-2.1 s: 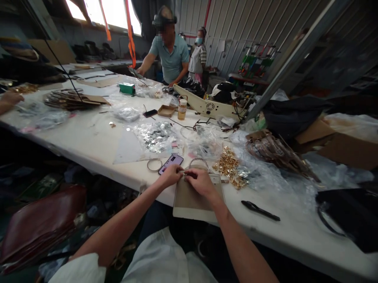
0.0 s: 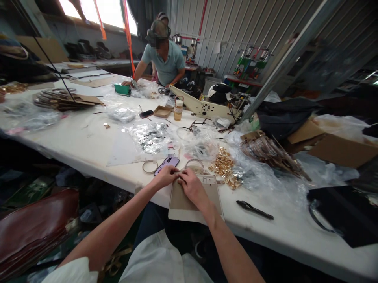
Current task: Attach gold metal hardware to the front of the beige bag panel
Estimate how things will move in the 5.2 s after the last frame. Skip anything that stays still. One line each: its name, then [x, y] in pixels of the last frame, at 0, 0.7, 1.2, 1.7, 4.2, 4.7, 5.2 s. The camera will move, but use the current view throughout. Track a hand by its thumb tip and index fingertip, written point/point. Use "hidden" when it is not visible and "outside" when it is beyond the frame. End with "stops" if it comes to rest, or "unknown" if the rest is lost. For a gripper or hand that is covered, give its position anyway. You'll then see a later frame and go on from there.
left hand: [179, 175]/[181, 175] [179, 175]/[181, 172] [178, 174]/[185, 168] [204, 176]/[205, 169] unknown
right hand: [181, 179]/[176, 177] [202, 192]/[196, 194] [203, 194]/[195, 191] [226, 182]/[222, 177] unknown

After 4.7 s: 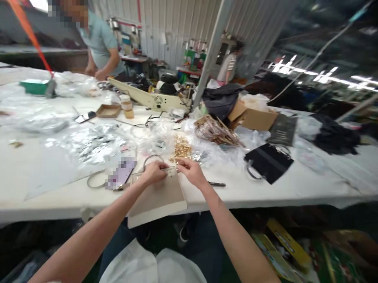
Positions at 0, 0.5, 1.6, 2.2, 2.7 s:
right hand: [175, 167]/[172, 164] [169, 173]/[167, 173] [169, 172]/[167, 173] [171, 177]/[166, 174] [170, 176]/[164, 173]

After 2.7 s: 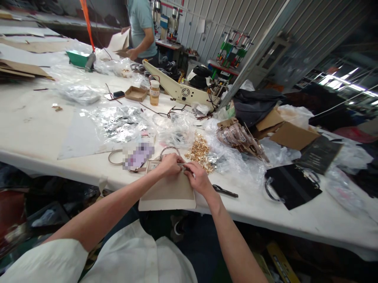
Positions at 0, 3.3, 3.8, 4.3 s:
black thread snips: [224, 191] [231, 182] [228, 179] [225, 181]
right hand: [187, 171]/[182, 166] [235, 168]/[227, 177] [230, 168]/[226, 181] [228, 165]/[224, 179]

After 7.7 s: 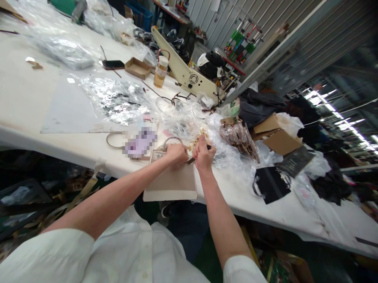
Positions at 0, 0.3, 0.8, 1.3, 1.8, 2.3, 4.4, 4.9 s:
beige bag panel with handle: [171, 179] [170, 179] [171, 179] [170, 180] [170, 179] [172, 171] [175, 175] [171, 177]
black thread snips: [199, 155] [198, 154] [197, 146] [199, 150] [202, 154] [207, 154] [220, 158] [206, 154]
left hand: [185, 159]/[186, 157] [184, 161]/[186, 157] [186, 160]/[186, 158] [185, 160]/[186, 157] [183, 160]/[186, 157] [184, 156]/[184, 156] [193, 162]/[192, 160] [184, 159]/[186, 156]
right hand: [204, 135]/[202, 152] [203, 132]/[202, 149] [199, 121]/[201, 139] unknown

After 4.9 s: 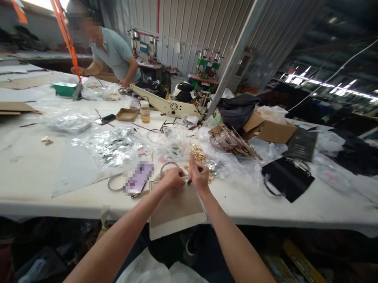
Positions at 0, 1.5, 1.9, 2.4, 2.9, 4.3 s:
beige bag panel with handle: [175, 207] [173, 209] [172, 209] [172, 208] [171, 210] [168, 211]
black thread snips: [195, 175] [181, 180] [169, 183] [159, 184] [161, 185] [153, 186]
left hand: [183, 184]/[185, 180] [157, 187]/[157, 185] [154, 190]/[155, 184] [153, 190]/[153, 185] [152, 192]/[154, 188] [151, 192]/[153, 188]
right hand: [192, 162]/[194, 177] [179, 164]/[183, 180] [169, 165]/[172, 182] [157, 168]/[159, 184] [159, 161]/[166, 179] [153, 164]/[160, 181]

